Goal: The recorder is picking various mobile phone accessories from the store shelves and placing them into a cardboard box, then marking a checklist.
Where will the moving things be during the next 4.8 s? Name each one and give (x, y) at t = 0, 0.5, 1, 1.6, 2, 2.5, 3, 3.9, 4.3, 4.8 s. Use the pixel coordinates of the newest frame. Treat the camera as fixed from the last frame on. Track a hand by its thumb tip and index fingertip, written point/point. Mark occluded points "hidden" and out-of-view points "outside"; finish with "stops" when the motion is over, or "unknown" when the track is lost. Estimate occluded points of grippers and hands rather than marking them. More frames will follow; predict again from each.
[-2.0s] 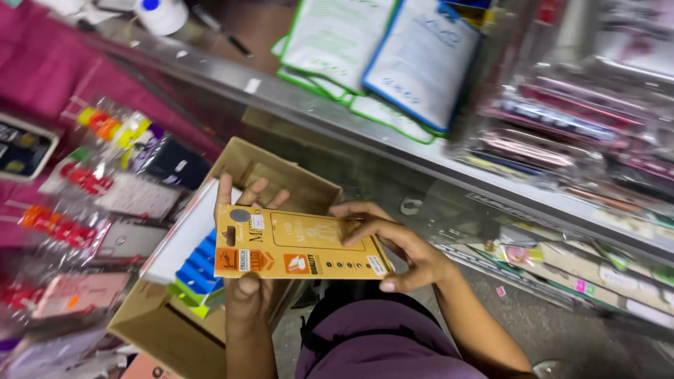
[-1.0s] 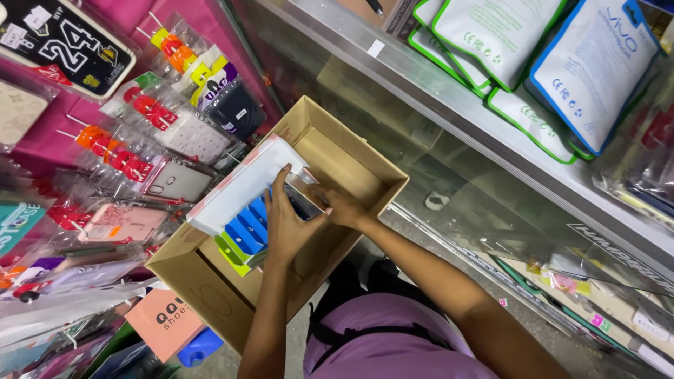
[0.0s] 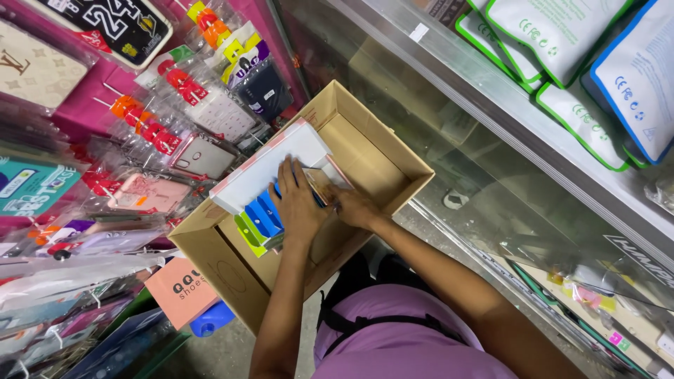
orange screen protector pack: (317, 187) (329, 184) (345, 179) (345, 179) (345, 179) (345, 179) hidden hidden hidden hidden
teal screen protector pack with blue phone picture: hidden hidden outside outside outside outside (378, 203) (321, 194) (319, 186) (317, 176)
left hand: (332, 204)/(293, 159) (360, 198)/(341, 156) (592, 269)/(625, 251) outside outside outside/(612, 179) (392, 255)/(328, 152) (338, 216)/(302, 168) (336, 210)/(298, 166) (421, 209)/(402, 151)
right hand: (339, 209)/(327, 185) (366, 206)/(354, 175) outside outside outside outside (421, 254)/(402, 197) (321, 192)/(316, 178) (321, 190)/(318, 175) (481, 248)/(464, 217)

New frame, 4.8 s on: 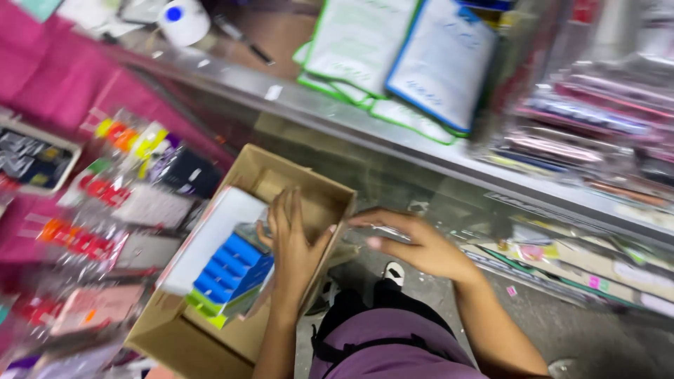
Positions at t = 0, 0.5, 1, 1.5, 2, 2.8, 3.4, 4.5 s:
teal screen protector pack with blue phone picture: hidden outside outside outside (336, 253) (253, 252) (260, 249) (293, 238)
left hand: (335, 229)/(295, 189) (508, 256)/(513, 203) (544, 268)/(560, 225) (529, 286)/(513, 213) (319, 301)/(261, 209) (275, 267)/(226, 236) (278, 265)/(236, 238) (459, 248)/(467, 219)
right hand: (369, 244)/(352, 223) outside outside outside (391, 298)/(364, 240) (261, 250)/(254, 242) (259, 251)/(259, 242) outside

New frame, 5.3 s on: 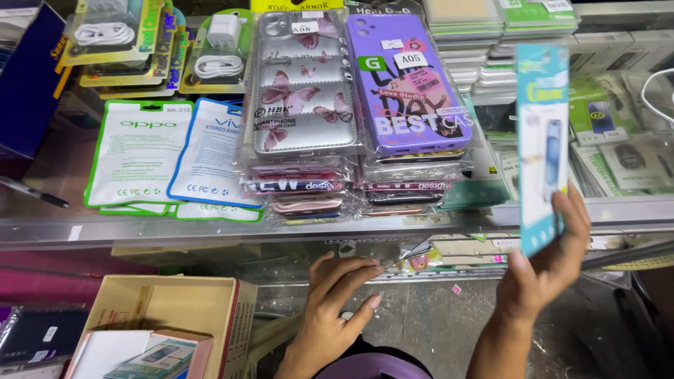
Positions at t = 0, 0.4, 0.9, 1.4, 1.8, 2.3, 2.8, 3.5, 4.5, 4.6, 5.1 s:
teal screen protector pack with blue phone picture: (542, 147) (320, 328) (118, 372) (138, 375) (156, 372) (164, 369) (155, 366) stops
mint Matte Ceramic screen protector pack: hidden (477, 184) (477, 184) (477, 184) (477, 184) (477, 184) (477, 184) (477, 184) (477, 184) (478, 178) (491, 179)
left hand: (377, 299)/(377, 270) (252, 329)/(221, 269) outside (176, 374)/(83, 377) outside outside/(119, 378) (214, 331)/(158, 314) (316, 292)/(307, 267) (379, 287)/(381, 267) (379, 288)/(381, 268) (382, 290)/(383, 272)
right hand: (503, 243)/(548, 192) (419, 366)/(398, 283) (222, 335)/(200, 309) (164, 354)/(167, 356) (166, 364)/(176, 347) (170, 366)/(181, 348) (207, 341)/(195, 332) (478, 209)/(493, 197) (466, 203)/(498, 188) (461, 207)/(492, 175) (468, 204)/(507, 180)

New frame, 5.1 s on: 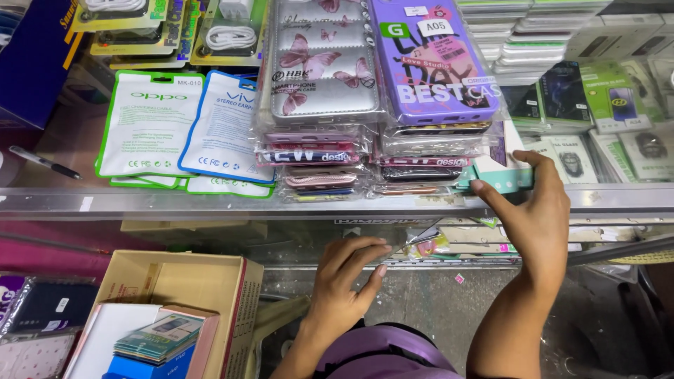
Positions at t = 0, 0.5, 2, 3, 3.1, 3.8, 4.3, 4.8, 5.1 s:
mint Matte Ceramic screen protector pack: (502, 163) (498, 211) (168, 347) (169, 338) (166, 333) stops
mint Matte Ceramic screen protector pack: hidden hidden hidden hidden hidden (485, 176) (500, 162) (566, 184) (360, 307)
left hand: (385, 270)/(387, 252) (369, 312)/(358, 227) (195, 357)/(129, 347) (191, 345)/(132, 332) (189, 334)/(137, 319) (354, 273)/(356, 262) (398, 269)/(400, 261) (398, 284)/(395, 251) (276, 327)/(265, 242)
right hand: (476, 189)/(518, 166) (530, 313)/(544, 230) (170, 333)/(177, 328) (180, 335)/(179, 323) (179, 332)/(174, 320) (474, 208)/(489, 185) (465, 209)/(505, 181) (571, 290)/(568, 222) (438, 350)/(400, 289)

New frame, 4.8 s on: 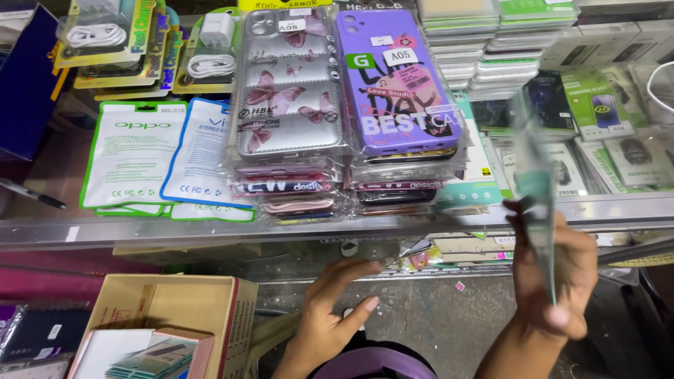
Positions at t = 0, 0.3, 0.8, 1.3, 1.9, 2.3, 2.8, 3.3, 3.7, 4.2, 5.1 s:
mint Matte Ceramic screen protector pack: (535, 195) (330, 332) outside outside (165, 370) (168, 370) (155, 367) (155, 367) (155, 367) (155, 367) hidden
mint Matte Ceramic screen protector pack: (472, 163) (472, 163) (472, 163) (472, 163) (472, 163) (472, 163) (472, 163) (472, 163) (466, 189) (503, 175) outside
left hand: (377, 302)/(373, 267) (236, 359)/(238, 265) outside outside/(100, 378) outside/(123, 371) (187, 378)/(126, 372) (212, 334)/(185, 312) (319, 305)/(317, 284) (383, 303)/(386, 285) (382, 300)/(384, 283) outside
right hand: (548, 306)/(541, 233) (415, 373)/(376, 309) outside/(169, 361) (184, 362)/(166, 361) (170, 364)/(170, 340) (178, 361)/(181, 346) (231, 332)/(220, 320) (462, 220)/(469, 205) (443, 229)/(468, 191) (483, 224)/(528, 196) (218, 375)/(179, 339)

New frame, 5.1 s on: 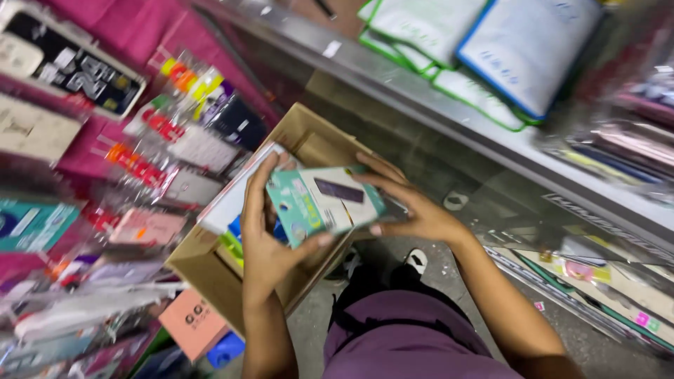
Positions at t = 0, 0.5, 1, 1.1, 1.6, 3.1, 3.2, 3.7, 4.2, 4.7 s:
mint Matte Ceramic screen protector pack: (326, 202) (287, 194) (293, 193) (294, 192) (293, 191) (334, 197) (334, 197) (334, 197) (334, 197) hidden
mint Matte Ceramic screen protector pack: outside outside outside outside outside outside outside outside outside (381, 209)
left hand: (335, 236)/(274, 155) (312, 209)/(265, 161) (314, 210)/(269, 167) (311, 211)/(268, 167) (308, 210)/(266, 162) (572, 288)/(595, 275) (584, 292)/(606, 279) (595, 297)/(611, 285) (556, 306)/(558, 208) (358, 255)/(308, 139)
right hand: (374, 234)/(356, 181) (302, 178)/(289, 180) (299, 182)/(300, 174) (297, 182)/(298, 177) (291, 187)/(297, 175) outside outside outside outside (427, 269)/(416, 205)

